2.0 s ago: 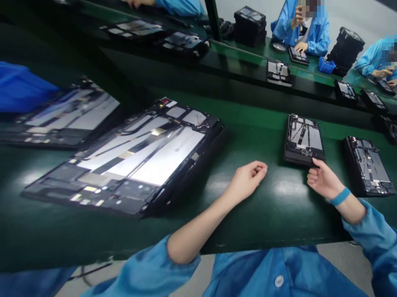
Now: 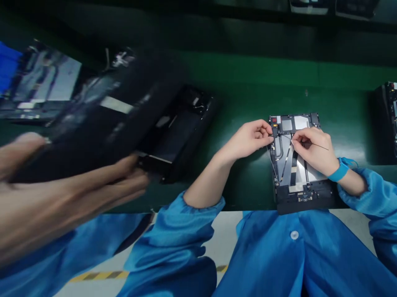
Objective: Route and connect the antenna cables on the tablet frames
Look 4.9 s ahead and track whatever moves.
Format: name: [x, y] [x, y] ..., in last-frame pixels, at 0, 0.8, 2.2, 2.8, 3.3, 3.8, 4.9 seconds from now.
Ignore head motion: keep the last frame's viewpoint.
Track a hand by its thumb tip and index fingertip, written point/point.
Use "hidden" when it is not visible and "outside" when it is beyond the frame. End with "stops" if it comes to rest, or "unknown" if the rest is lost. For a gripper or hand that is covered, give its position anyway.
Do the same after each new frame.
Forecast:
left hand: [274, 141]/[270, 136] [269, 134]/[269, 138] [297, 143]/[292, 141] [305, 131]/[304, 134] [303, 128]/[304, 134] [305, 126]/[305, 129] [304, 124]/[307, 128]
right hand: [295, 142]/[292, 145] [297, 142]/[292, 140] [312, 132]/[314, 129] [316, 132]/[320, 129] [316, 131]/[325, 126] [309, 128]/[314, 124] [310, 130]/[317, 123]

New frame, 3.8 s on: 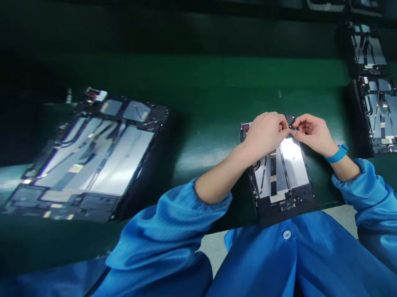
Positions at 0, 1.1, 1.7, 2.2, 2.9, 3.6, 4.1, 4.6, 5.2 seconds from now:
open tablet frame on black tray: [277, 167] [282, 165] stops
left hand: [285, 130]/[286, 133] [284, 128]/[288, 131] [242, 165]/[247, 163] [239, 176]/[236, 154] [257, 184]/[248, 163] [254, 170]/[243, 161] [253, 169]/[244, 162] [250, 163]/[241, 155] [254, 145]/[237, 142]
right hand: [288, 133]/[294, 128] [290, 135]/[297, 126] [290, 129]/[295, 124] [266, 172]/[265, 178] [254, 156]/[254, 164] [251, 155]/[250, 162] [252, 148]/[248, 153] [251, 144]/[246, 148] [257, 136]/[246, 133]

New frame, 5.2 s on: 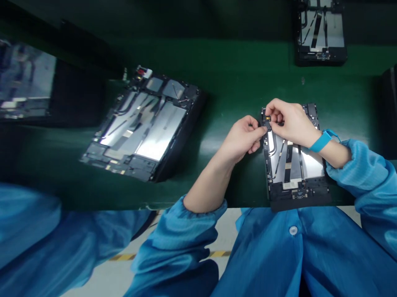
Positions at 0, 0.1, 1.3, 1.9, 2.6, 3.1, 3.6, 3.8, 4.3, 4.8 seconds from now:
open tablet frame on black tray: [295, 155] [295, 154] [128, 115] [135, 123] stops
open tablet frame on black tray: [321, 32] [321, 32] [321, 32] [267, 7] [269, 171] [275, 173] [279, 166] [272, 168] [274, 162] [273, 162]
left hand: [271, 131]/[256, 126] [273, 130]/[257, 126] [71, 60]/[82, 60] [251, 188]/[258, 182] [260, 164]/[266, 160] [271, 150]/[276, 149] [249, 160]/[249, 155] [260, 146]/[260, 142] [263, 144]/[259, 141] [261, 143]/[260, 143]
right hand: [276, 123]/[265, 118] [275, 123]/[265, 118] [326, 65]/[329, 63] [303, 33]/[304, 38] [324, 184]/[322, 169] [301, 129]/[294, 130] [298, 130]/[295, 134] [299, 129]/[297, 134] [289, 132]/[284, 132] [289, 130]/[283, 131]

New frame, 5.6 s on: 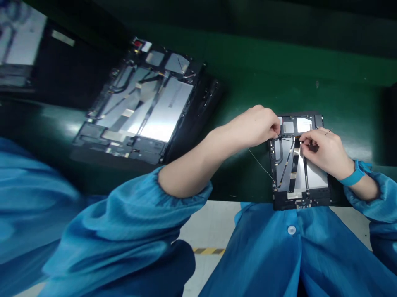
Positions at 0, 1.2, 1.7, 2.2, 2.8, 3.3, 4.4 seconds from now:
left hand: [271, 132]/[273, 141] [283, 149]/[281, 148] [298, 134]/[300, 135] [309, 133]/[309, 138] [308, 127]/[308, 132] [306, 127]/[307, 132] [291, 131]/[294, 129]
right hand: [307, 143]/[298, 143] [323, 137]/[324, 134] [325, 138]/[325, 135] [328, 138]/[330, 135] [316, 133]/[322, 127] [313, 136]/[324, 128] [326, 124]/[333, 119]

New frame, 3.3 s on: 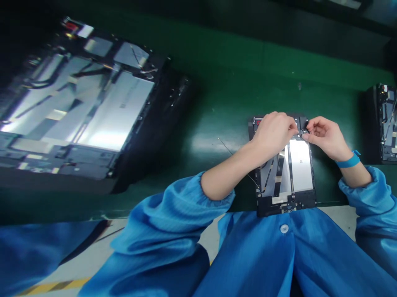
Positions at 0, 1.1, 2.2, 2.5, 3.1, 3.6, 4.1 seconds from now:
left hand: [291, 129]/[292, 135] [275, 134]/[278, 132] [276, 149]/[279, 147] [273, 147]/[276, 144] [239, 174]/[246, 174] [256, 178]/[250, 152] [261, 182]/[254, 162]
right hand: [298, 139]/[308, 130] [310, 127]/[317, 122] [307, 128]/[314, 125] [307, 129]/[313, 125] [285, 156]/[282, 152] [271, 170]/[268, 176] [263, 154]/[259, 160]

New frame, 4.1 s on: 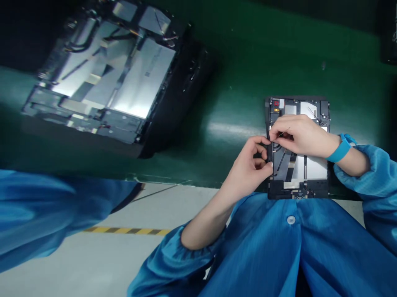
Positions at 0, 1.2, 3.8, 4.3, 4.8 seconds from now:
open tablet frame on black tray: [298, 148] [300, 147] hidden [91, 79] [92, 70]
left hand: [272, 166]/[267, 146] [270, 144]/[260, 140] unknown
right hand: [277, 137]/[273, 143] [277, 124]/[272, 129] [355, 67]/[371, 56] [342, 40]/[354, 47] [332, 31]/[346, 31]

